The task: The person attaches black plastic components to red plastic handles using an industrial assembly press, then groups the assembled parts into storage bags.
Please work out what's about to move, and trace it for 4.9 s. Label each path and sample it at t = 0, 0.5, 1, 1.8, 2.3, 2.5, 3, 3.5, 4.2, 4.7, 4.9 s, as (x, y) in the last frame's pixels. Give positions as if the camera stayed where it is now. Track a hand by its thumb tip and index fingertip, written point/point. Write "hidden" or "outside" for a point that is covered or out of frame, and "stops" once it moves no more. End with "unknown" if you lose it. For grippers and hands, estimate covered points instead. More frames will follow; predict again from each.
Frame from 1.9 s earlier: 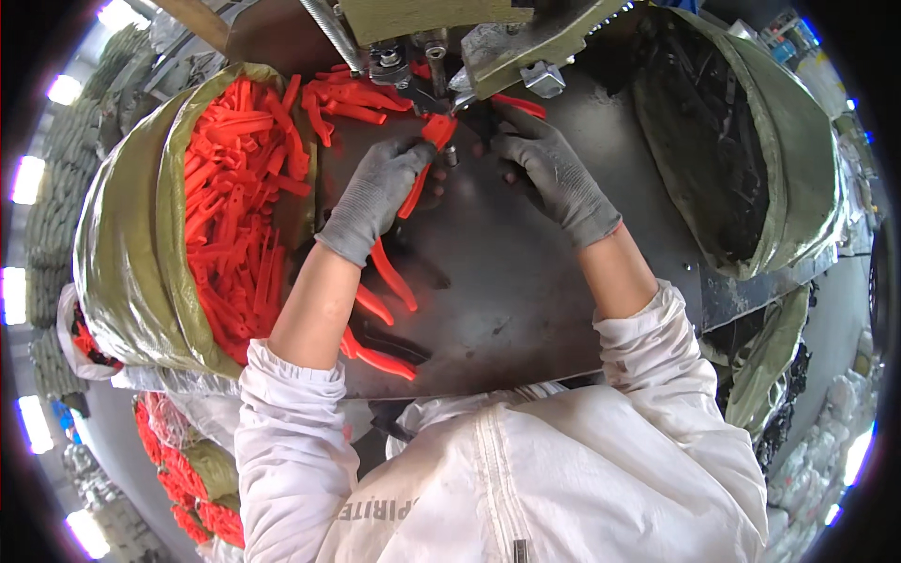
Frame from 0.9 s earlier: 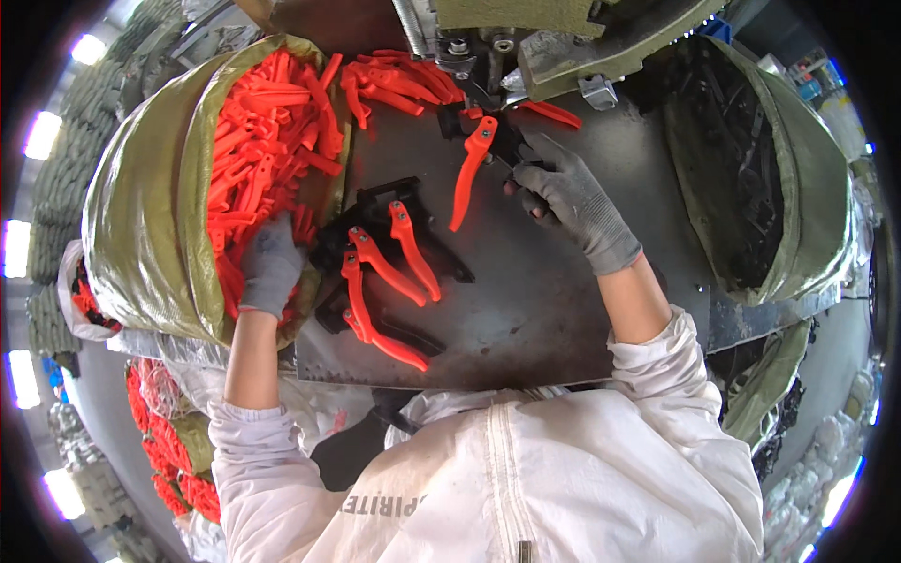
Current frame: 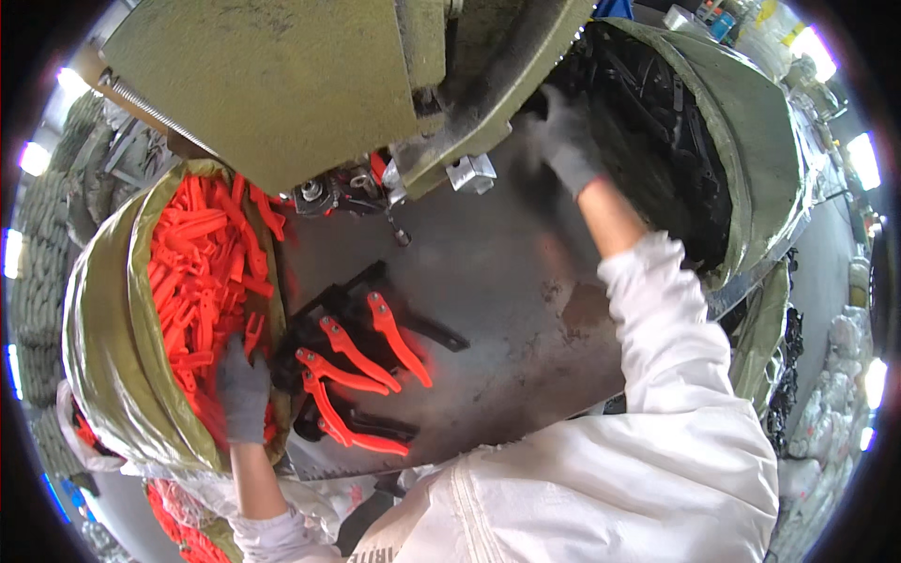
red plastic handle: (251, 345) (432, 290) (373, 292) (378, 293) (364, 308) (379, 308) (360, 378) stops
red plastic handle: hidden hidden hidden hidden hidden (227, 290) (393, 266) (380, 262) (389, 274) (389, 293) (396, 291)
red plastic handle: hidden hidden hidden hidden hidden hidden hidden hidden hidden (255, 241) (283, 253)
black plastic tool frame: hidden (583, 86) (436, 226) (413, 244) (402, 251) (408, 256) hidden hidden (393, 361) stops
black plastic tool frame: hidden hidden hidden hidden hidden hidden hidden (525, 168) (423, 227) (421, 238) (426, 241)
left hand: (263, 349)/(242, 332) (426, 302)/(424, 298) (383, 251)/(396, 250) (305, 268)/(304, 263) (238, 319)/(218, 302) (233, 306)/(215, 295) (391, 276)/(388, 274) (381, 244)/(394, 247) (311, 234)/(306, 222) (275, 255)/(257, 235) (289, 273)/(271, 268)
right hand: (533, 116)/(550, 86) (579, 96)/(599, 69) (463, 218)/(450, 199) (438, 253)/(428, 213) (433, 259)/(419, 222) (437, 267)/(424, 230) (464, 216)/(459, 182) (522, 149)/(522, 123) (435, 251)/(425, 207) (432, 262)/(422, 217) (435, 266)/(425, 228)

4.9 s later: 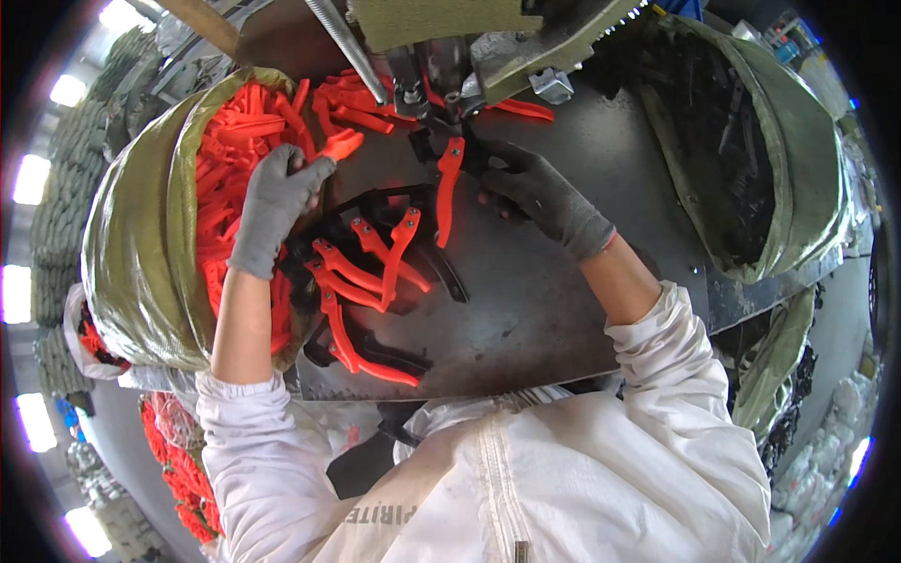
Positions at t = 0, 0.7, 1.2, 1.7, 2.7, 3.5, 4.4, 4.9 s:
red plastic handle: (446, 189) (378, 272) stops
red plastic handle: (328, 155) (444, 176) (457, 163) (436, 177) (433, 197) (415, 243) stops
red plastic handle: hidden hidden hidden hidden (432, 157) (419, 171) (427, 166) (412, 164)
black plastic tool frame: (477, 158) (438, 268) stops
black plastic tool frame: hidden hidden (520, 131) (476, 151) (476, 158) (445, 245) stops
black plastic tool frame: hidden hidden hidden hidden hidden (567, 119) (488, 137) (461, 151)
left hand: (334, 169)/(314, 165) (434, 179)/(441, 184) (445, 148)/(451, 156) (357, 159)/(346, 153) (444, 175)/(436, 164) (424, 159)/(430, 177) (441, 142)/(449, 157) (442, 160)/(444, 174)
right hand: (484, 178)/(478, 147) (680, 116)/(684, 100) (522, 152)/(514, 120) (494, 176)/(485, 145) (488, 182)/(478, 156) (571, 101)/(562, 86) (515, 162)/(509, 131) (491, 175)/(484, 142)

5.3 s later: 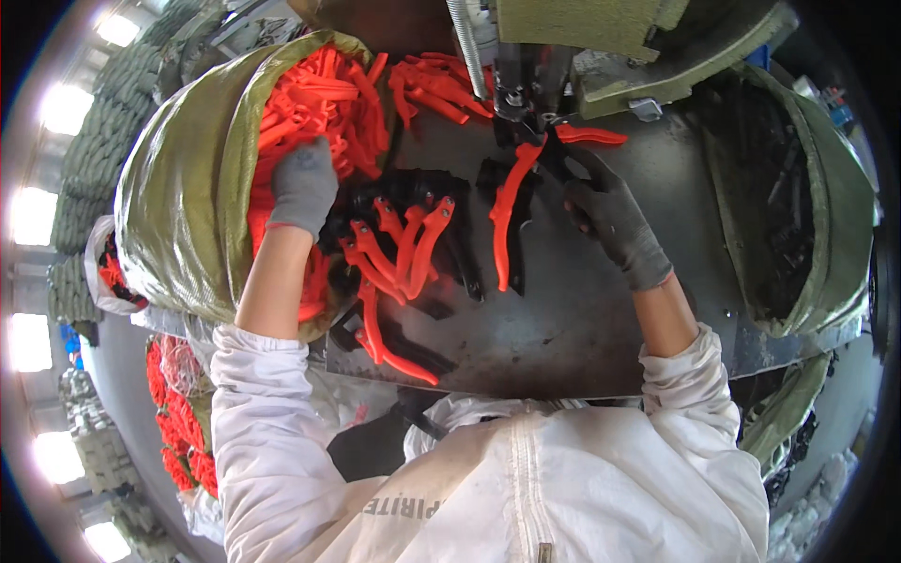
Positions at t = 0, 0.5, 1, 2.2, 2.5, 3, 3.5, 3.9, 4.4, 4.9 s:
red plastic handle: (515, 176) (528, 174) (532, 201) hidden hidden (433, 232) stops
red plastic handle: hidden (359, 143) (535, 182) (504, 168) (516, 168) (524, 175) (519, 178) (513, 197) hidden hidden
red plastic handle: hidden hidden hidden hidden hidden hidden hidden (486, 166) (507, 189) (505, 182)
black plastic tool frame: (555, 158) (562, 158) (560, 149) hidden hidden (476, 222) (476, 222) hidden hidden hidden
black plastic tool frame: hidden hidden hidden (598, 137) (573, 143) (560, 157) (557, 156) (553, 169) (484, 236) (484, 236)
left hand: (324, 159)/(323, 148) (361, 155)/(349, 136) (547, 186)/(536, 162) (531, 143)/(532, 162) (545, 142)/(545, 158) (468, 137)/(461, 133) (320, 145)/(309, 121) (508, 193)/(491, 146) (525, 196)/(509, 195) (521, 191)/(507, 196)
right hand: (573, 186)/(570, 154) (584, 188)/(577, 155) (578, 195)/(572, 166) (615, 146)/(605, 149) (599, 159)/(587, 135) (572, 180)/(569, 149) (573, 177)/(567, 143) (561, 194)/(558, 156) (776, 174)/(791, 171) (749, 169)/(755, 170)

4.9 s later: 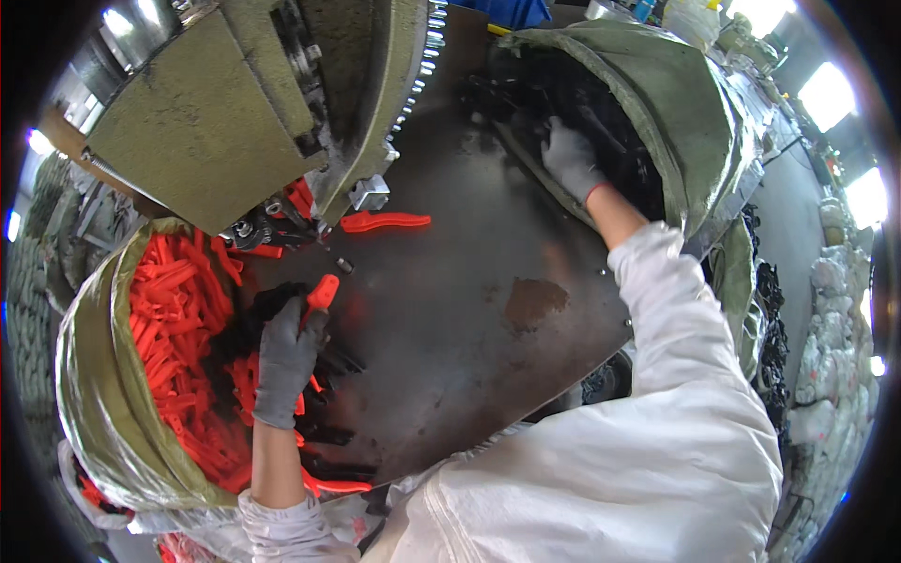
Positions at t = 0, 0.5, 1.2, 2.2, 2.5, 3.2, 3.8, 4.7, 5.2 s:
red plastic handle: (317, 303) (304, 288) (317, 282) (337, 297) (305, 292) (323, 344) stops
red plastic handle: hidden hidden hidden hidden (194, 316) (299, 286) (319, 274) stops
black plastic tool frame: (542, 129) (394, 210) (331, 255) (336, 272) (328, 266) (317, 356) stops
black plastic tool frame: hidden (499, 197) (499, 197) (499, 197) (499, 197) (424, 197) (345, 244) (359, 225) (342, 244)
left hand: (323, 311)/(320, 316) (301, 286)/(314, 290) (314, 269)/(327, 274) (152, 347)/(149, 339) (204, 337)/(191, 324) (294, 285)/(308, 292) (307, 261)/(325, 269) stops
right hand: (544, 132)/(552, 127) (402, 226)/(405, 200) (342, 269)/(334, 238) (357, 284)/(352, 272) (335, 295)/(329, 277) (450, 232)/(426, 195) (352, 269)/(340, 229) (362, 251)/(354, 222) (353, 269)/(342, 230)

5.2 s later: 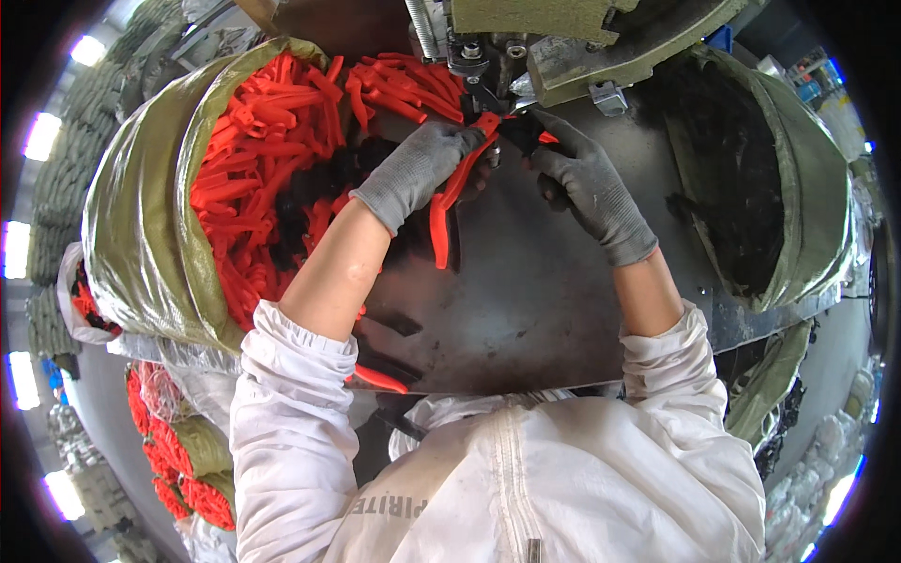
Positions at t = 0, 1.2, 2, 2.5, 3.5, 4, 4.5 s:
red plastic handle: (469, 155) (497, 187) (393, 192) stops
red plastic handle: hidden hidden (298, 135) (460, 166) (471, 162) (473, 166) (485, 181)
black plastic tool frame: (522, 134) (518, 157) (429, 191) stops
black plastic tool frame: hidden hidden (694, 216) (611, 164) (506, 143) (511, 140) (520, 153)
left hand: (490, 127)/(495, 151) (271, 175)/(267, 169) (284, 162)/(280, 163) (474, 179)/(465, 183) (486, 153)/(492, 166) (233, 185)/(231, 173) (247, 147)/(260, 145)
right hand: (539, 160)/(532, 121) (528, 179)/(518, 153) (653, 195)/(653, 178) (622, 212)/(631, 196) (517, 164)/(514, 130) (522, 169)/(518, 135) (530, 184)/(525, 149)

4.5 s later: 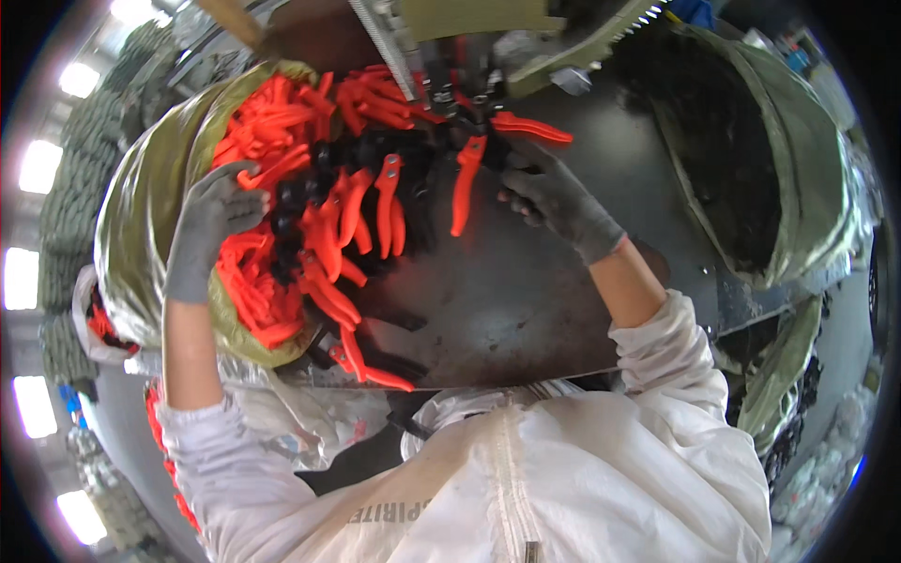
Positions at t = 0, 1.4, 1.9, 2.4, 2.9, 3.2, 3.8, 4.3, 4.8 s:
red plastic handle: (465, 183) (470, 348) stops
red plastic handle: (253, 180) (438, 165) (436, 164) (448, 167) (438, 171) (443, 171) (460, 141) (375, 184) (375, 184)
red plastic handle: hidden hidden hidden hidden hidden (310, 119) (446, 167) (457, 175) (414, 173)
black plastic tool frame: (496, 152) (493, 318) stops
black plastic tool frame: hidden (516, 130) (486, 136) (479, 144) (474, 145) (477, 145) (477, 155) (430, 236) (430, 236)
left hand: (236, 177)/(249, 173) (443, 148)/(450, 154) (449, 143)/(456, 157) (456, 156)/(457, 167) (310, 140)/(304, 131) (314, 133)/(303, 123) (467, 187)/(456, 176) (452, 193)/(446, 181) (421, 187)/(407, 184)
right hand: (502, 179)/(496, 147) (531, 145)/(523, 124) (503, 158)/(501, 124) (486, 163)/(478, 132) (483, 169)/(476, 144) (488, 170)/(480, 144) (473, 189)/(473, 149) (725, 169)/(711, 142) (574, 150)/(568, 116)

